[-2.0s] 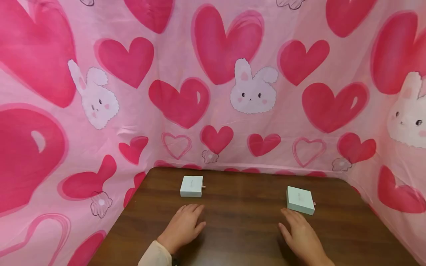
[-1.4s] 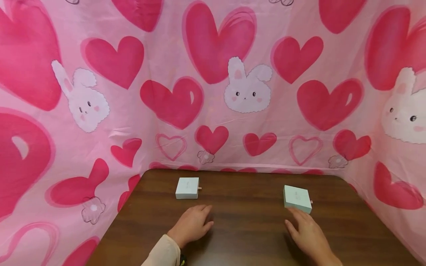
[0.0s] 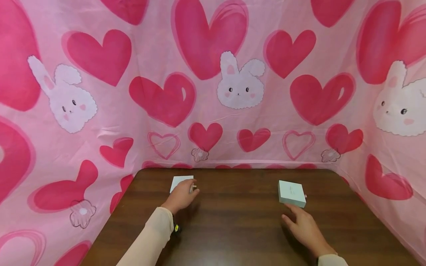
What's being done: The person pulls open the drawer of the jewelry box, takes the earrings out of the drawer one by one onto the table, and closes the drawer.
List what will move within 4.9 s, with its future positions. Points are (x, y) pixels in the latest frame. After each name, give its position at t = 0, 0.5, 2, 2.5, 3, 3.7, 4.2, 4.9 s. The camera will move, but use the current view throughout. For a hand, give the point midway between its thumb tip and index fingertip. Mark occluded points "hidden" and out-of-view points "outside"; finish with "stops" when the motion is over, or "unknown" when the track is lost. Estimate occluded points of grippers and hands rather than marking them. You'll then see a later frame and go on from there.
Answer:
pale mint jewelry box with sliding drawer: (182, 184) (184, 186) (193, 191) (199, 194) (202, 196) (209, 200) (215, 202) (223, 206)
left hand: (197, 187) (185, 183) (187, 190) (194, 193) (197, 195) (203, 199) (210, 202) (218, 206)
right hand: (285, 212) (283, 211) (276, 206) (263, 203) (250, 200) (243, 201) (238, 202) (236, 207)

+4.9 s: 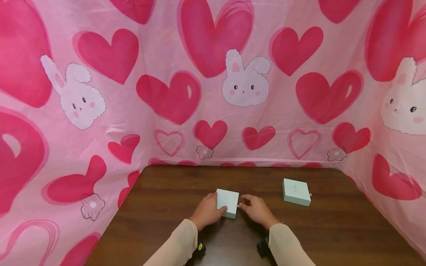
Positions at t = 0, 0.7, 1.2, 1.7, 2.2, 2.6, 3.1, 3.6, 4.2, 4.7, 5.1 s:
pale mint jewelry box with sliding drawer: (227, 202) (231, 204) (235, 207) (242, 211) (246, 213) (251, 216) (257, 220) (263, 224) (269, 227) (270, 229) (270, 230)
left hand: (222, 202) (226, 204) (230, 207) (236, 212) (238, 215) (242, 217) (249, 221) (256, 226) (260, 228) (262, 229) (262, 231)
right hand: (240, 204) (242, 205) (247, 207) (254, 209) (259, 211) (263, 213) (269, 217) (275, 221) (281, 222) (282, 224) (283, 226)

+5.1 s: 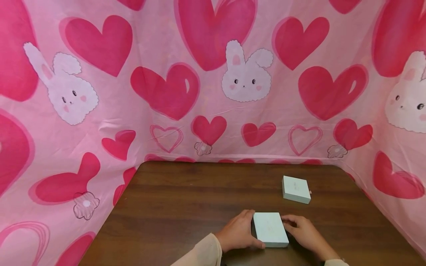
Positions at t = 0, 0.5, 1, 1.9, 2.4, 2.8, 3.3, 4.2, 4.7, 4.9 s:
right hand: (283, 225) (284, 230) (285, 231) (286, 232) (286, 231) (287, 231) (289, 231) (293, 231) stops

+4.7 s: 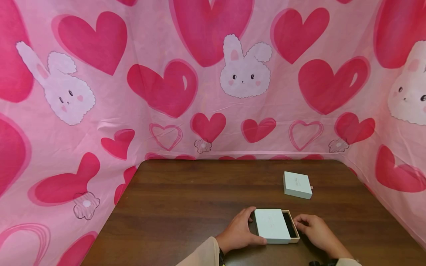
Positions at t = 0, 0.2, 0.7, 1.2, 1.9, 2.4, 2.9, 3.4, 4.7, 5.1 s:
right hand: (297, 227) (298, 227) (300, 227) (301, 227) (303, 226) (303, 226) (304, 226) (305, 225) (303, 216) (300, 213)

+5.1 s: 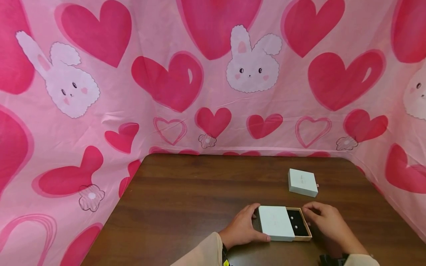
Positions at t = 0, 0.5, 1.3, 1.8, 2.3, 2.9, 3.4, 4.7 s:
right hand: (306, 212) (302, 212) (299, 213) (298, 214) (295, 215) (293, 217) (290, 219) (294, 221)

